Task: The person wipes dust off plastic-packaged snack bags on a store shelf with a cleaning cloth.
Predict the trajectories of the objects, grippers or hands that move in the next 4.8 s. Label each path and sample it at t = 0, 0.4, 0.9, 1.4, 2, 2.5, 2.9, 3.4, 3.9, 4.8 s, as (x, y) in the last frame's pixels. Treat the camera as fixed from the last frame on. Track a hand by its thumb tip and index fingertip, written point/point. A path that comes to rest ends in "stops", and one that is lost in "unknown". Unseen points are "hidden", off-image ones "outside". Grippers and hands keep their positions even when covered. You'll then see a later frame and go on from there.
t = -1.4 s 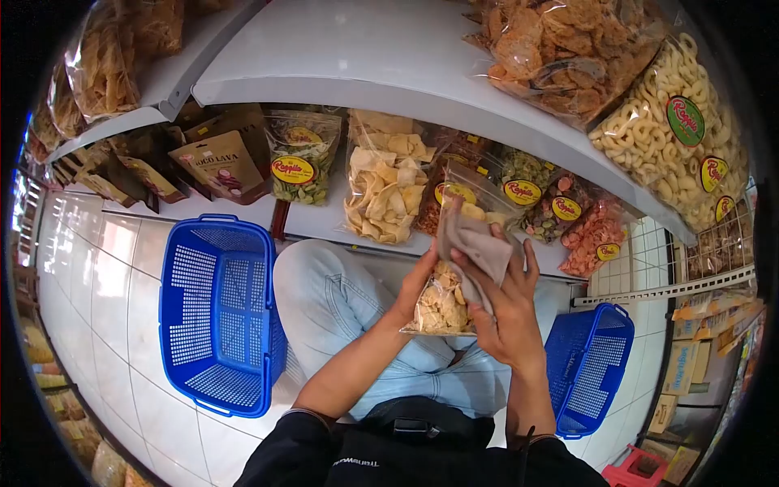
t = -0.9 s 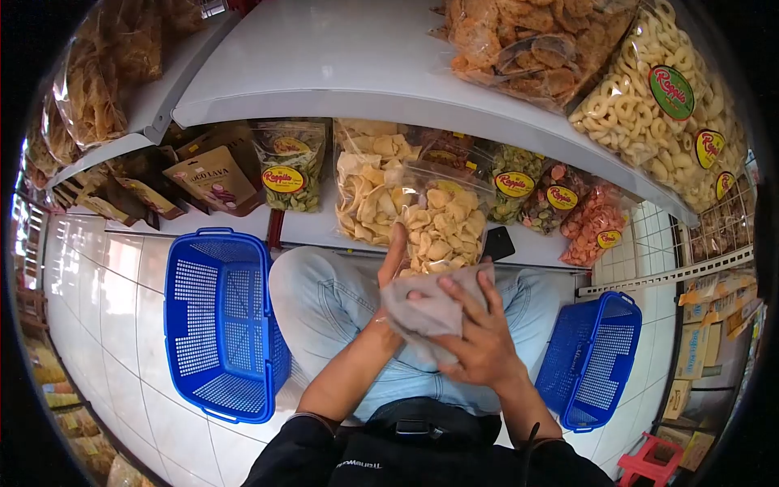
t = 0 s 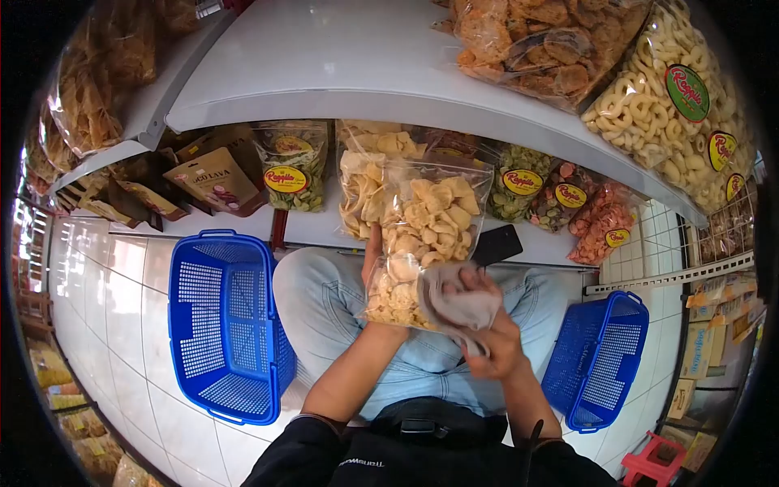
clear bag of beige crackers with white hexagonal label: (424, 243) (445, 252) (435, 249) (442, 243) (487, 242) (469, 241) (491, 259) (481, 264) (466, 240) (453, 244)
gray cleaning cloth: (460, 302) (521, 263) (458, 250) (456, 292) (536, 303) (537, 294) (553, 253) (514, 236) (462, 296) (481, 318)
left hand: (366, 231)/(410, 211) (382, 238)/(433, 212) (394, 238)/(442, 218) (393, 235)/(436, 220) (459, 257)/(463, 230) (462, 255)/(452, 223) (493, 296)/(481, 233) (458, 247)/(482, 232) (421, 225)/(457, 229) (435, 234)/(457, 224)
right hand: (462, 339)/(445, 313) (510, 292)/(506, 264) (458, 292)/(442, 247) (438, 342)/(437, 294) (518, 313)/(525, 270) (519, 314)/(535, 275) (535, 280)/(540, 245) (501, 276)/(492, 230) (454, 342)/(445, 309) (479, 348)/(465, 325)

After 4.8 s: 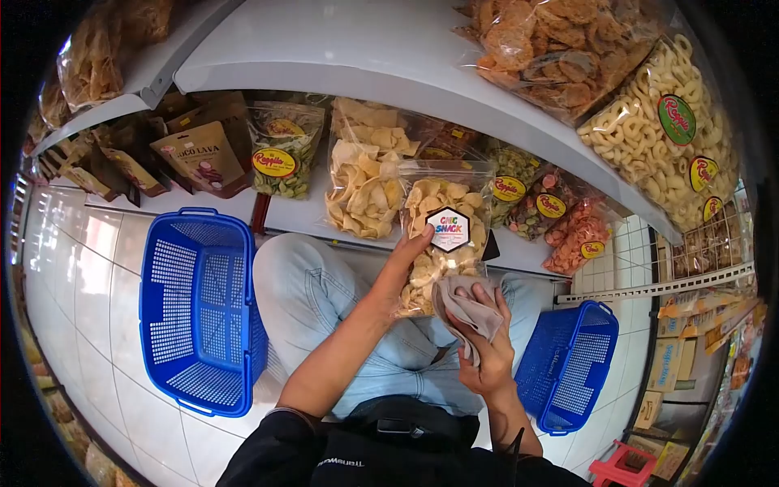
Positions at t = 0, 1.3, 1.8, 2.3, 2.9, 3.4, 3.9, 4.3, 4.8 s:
clear bag of beige crackers with white hexagonal label: (443, 239) (280, 275) outside outside outside outside outside outside hidden
gray cleaning cloth: (466, 312) (470, 371) (454, 323) (508, 207) (482, 183) (473, 176) (495, 198) (507, 242) (463, 304)
left hand: (427, 227)/(446, 220) (281, 329)/(256, 252) outside outside outside outside (533, 5)/outside (537, 7)/outside (511, 2)/outside
right hand: (463, 342)/(452, 318) (505, 372)/(460, 356) (498, 324)/(454, 293) (583, 167)/(581, 100) (539, 146)/(545, 101) (529, 145)/(551, 94) (540, 180)/(563, 117) (539, 230)/(549, 167) (466, 282)/(460, 257)

